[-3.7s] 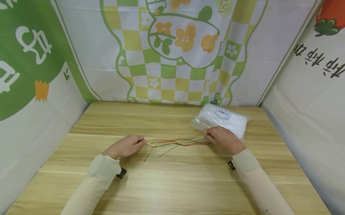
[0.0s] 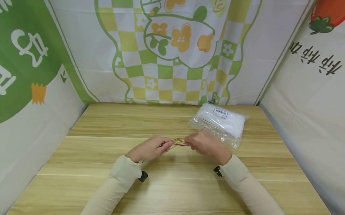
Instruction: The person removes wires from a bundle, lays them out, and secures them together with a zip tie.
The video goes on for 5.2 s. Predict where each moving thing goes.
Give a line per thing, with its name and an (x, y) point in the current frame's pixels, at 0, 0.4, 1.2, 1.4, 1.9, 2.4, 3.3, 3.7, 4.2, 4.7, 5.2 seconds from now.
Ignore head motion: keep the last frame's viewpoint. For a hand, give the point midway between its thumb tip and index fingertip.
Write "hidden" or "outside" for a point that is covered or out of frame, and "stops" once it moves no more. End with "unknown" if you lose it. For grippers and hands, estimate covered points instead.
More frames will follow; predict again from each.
left hand: (164, 147) (158, 151) (136, 148) (138, 144) (151, 145) (149, 139) (140, 142) (140, 144) (142, 143) stops
right hand: (183, 145) (187, 144) (202, 138) (200, 139) (196, 141) (193, 141) (194, 139) (195, 139) (195, 139) (191, 140) (192, 138)

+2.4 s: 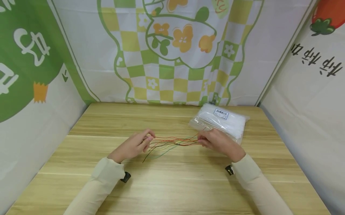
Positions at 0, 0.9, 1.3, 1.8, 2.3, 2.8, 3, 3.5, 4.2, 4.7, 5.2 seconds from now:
left hand: (150, 139) (141, 142) (141, 143) (143, 143) (143, 146) (144, 144) (150, 144) (163, 146) (174, 148) (176, 143) (172, 148)
right hand: (194, 141) (195, 139) (196, 139) (196, 139) (192, 140) (193, 138) (192, 138) (176, 144) (170, 145) (170, 142) (176, 141)

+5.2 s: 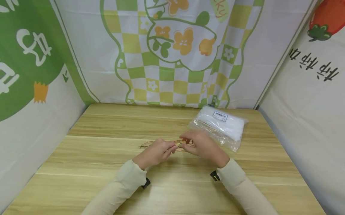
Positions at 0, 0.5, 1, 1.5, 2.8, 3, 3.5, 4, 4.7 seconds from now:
left hand: (171, 149) (164, 148) (162, 148) (153, 146) (143, 145) (144, 147) (140, 147) (139, 148) (147, 144)
right hand: (175, 143) (191, 142) (182, 149) (195, 143) (196, 141) (196, 140) (196, 143) (196, 145) (192, 144)

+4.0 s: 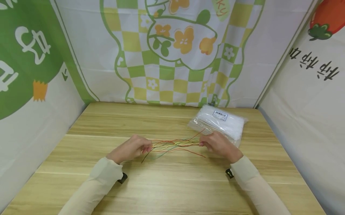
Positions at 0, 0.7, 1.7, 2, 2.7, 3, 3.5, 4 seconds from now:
left hand: (139, 147) (147, 143) (169, 144) (169, 146) stops
right hand: (196, 144) (193, 143) (203, 133) (208, 129) (205, 127) (202, 127) (201, 124) (202, 124)

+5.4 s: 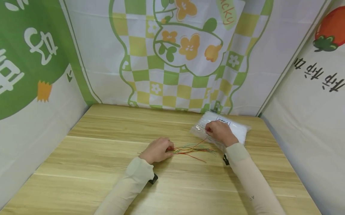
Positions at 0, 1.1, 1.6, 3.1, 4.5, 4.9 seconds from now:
white zip tie: hidden (197, 134) (191, 150) (180, 163) (177, 152) (177, 151)
left hand: (169, 152) (169, 152) (168, 153) (167, 152) (166, 140) (169, 139)
right hand: (201, 132) (195, 135) (188, 151) (179, 168) (177, 158) (177, 159)

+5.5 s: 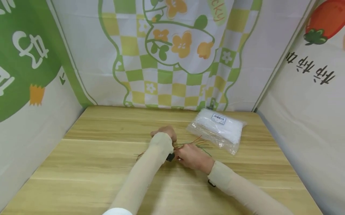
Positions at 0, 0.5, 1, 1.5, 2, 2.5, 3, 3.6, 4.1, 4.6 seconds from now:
left hand: (168, 139) (166, 138) (168, 137) (169, 137) (170, 138) (172, 138) (172, 138) (173, 137) (175, 137) (176, 137)
right hand: (172, 159) (174, 160) (175, 164) (172, 147) (171, 138) (173, 135) (172, 136) (173, 136) (174, 135) (175, 134)

